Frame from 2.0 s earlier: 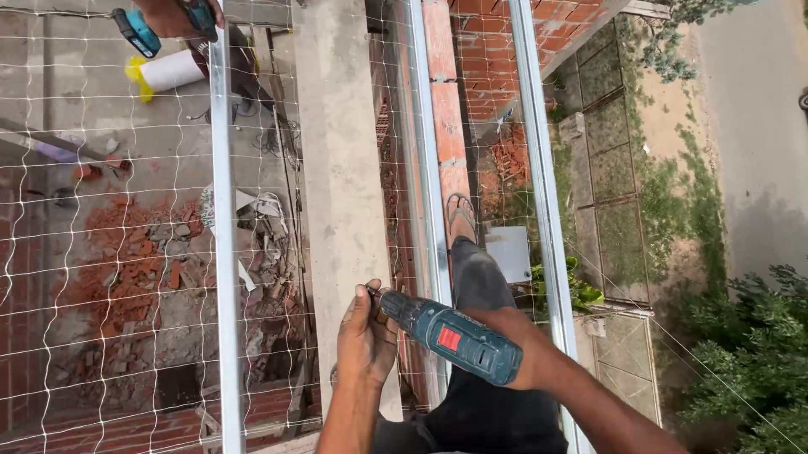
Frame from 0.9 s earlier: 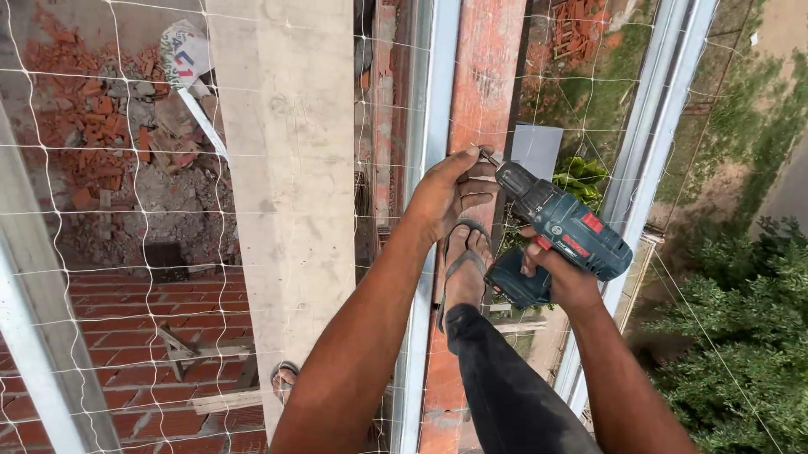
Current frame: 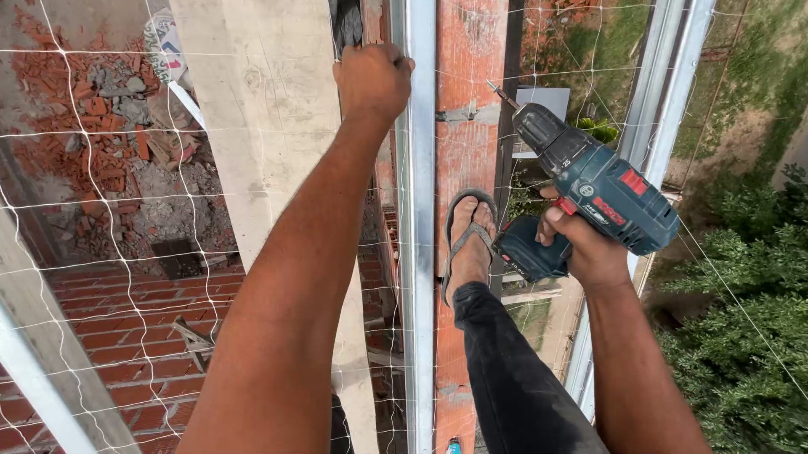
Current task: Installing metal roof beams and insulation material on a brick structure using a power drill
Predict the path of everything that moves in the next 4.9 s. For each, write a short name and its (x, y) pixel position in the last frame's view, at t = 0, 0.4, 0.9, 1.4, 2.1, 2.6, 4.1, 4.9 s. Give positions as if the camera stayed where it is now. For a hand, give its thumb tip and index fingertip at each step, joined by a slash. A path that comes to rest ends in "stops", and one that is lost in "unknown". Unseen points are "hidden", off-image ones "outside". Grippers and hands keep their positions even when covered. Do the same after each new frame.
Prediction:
teal cordless drill: (598, 189) (599, 178) (542, 80) (535, 85) (512, 55) (497, 42) (493, 28) (492, 29)
small metal screw: (491, 86) (479, 86) (434, 46) (431, 58) (415, 50) stops
left hand: (406, 62)/(401, 72) (402, 60)/(401, 72) (409, 70)/(410, 69) (403, 62)/(406, 63) (410, 68)/(406, 67) (412, 63)/(409, 72) (412, 62)/(415, 65) (413, 59)/(418, 60)
right hand: (554, 212)/(543, 193) (549, 198)/(548, 194) (515, 120)/(517, 122) (513, 124)/(513, 118) (497, 101)/(492, 92) (481, 88)/(480, 68) (493, 97)/(503, 77) (500, 84)/(499, 48)

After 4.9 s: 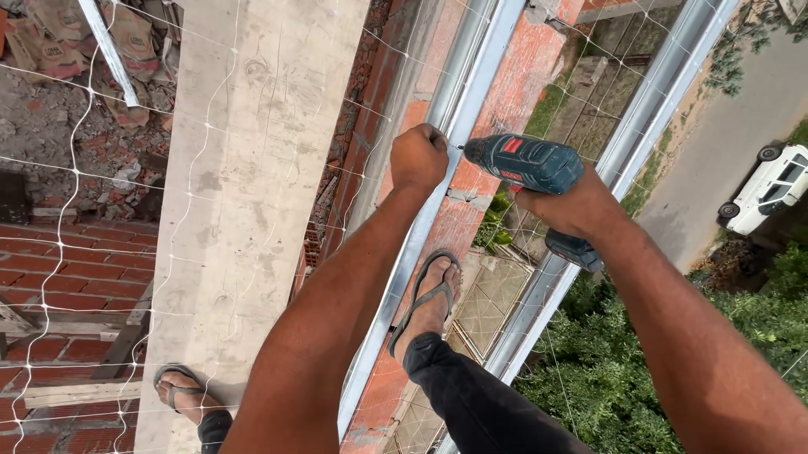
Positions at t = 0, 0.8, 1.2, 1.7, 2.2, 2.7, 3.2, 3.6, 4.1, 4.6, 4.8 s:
right hand: (521, 206)/(525, 176) (522, 206)/(527, 178) (524, 209)/(533, 183) (524, 208)/(525, 178) (522, 212)/(521, 175) (526, 218)/(524, 183) (525, 217)/(524, 182) (523, 213)/(522, 178) (526, 218)/(526, 183) stops

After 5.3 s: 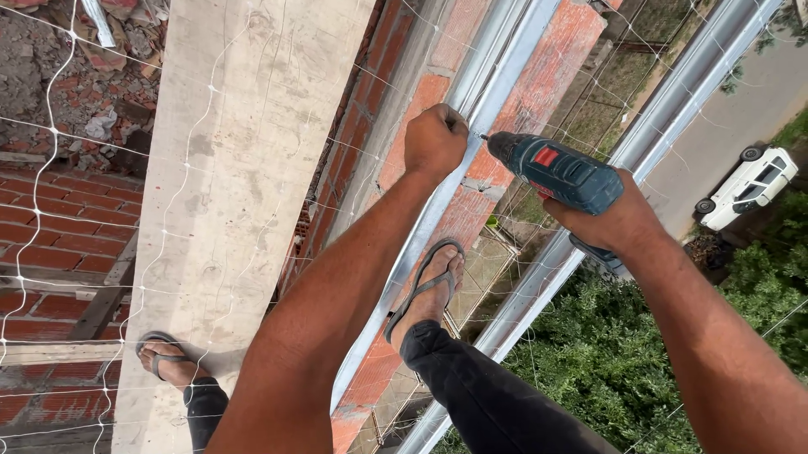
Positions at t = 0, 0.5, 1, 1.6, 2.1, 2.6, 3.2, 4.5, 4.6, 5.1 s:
teal cordless drill: (559, 173) (561, 175) (556, 171) (628, 190) (552, 183) (551, 172) (553, 171) stops
left hand: (460, 127)/(462, 129) (458, 125)/(462, 128) (458, 124)/(462, 128) (456, 121)/(455, 124) (468, 113)/(466, 116) (471, 113)/(472, 116) (461, 110)/(471, 101) (462, 113)/(469, 94) stops
right hand: (551, 214)/(551, 177) (549, 206)/(552, 183) (547, 204)/(552, 185) (589, 223)/(590, 184) (533, 213)/(535, 183) (531, 209)/(537, 201) (535, 209)/(538, 193) (538, 199)/(553, 171) stops

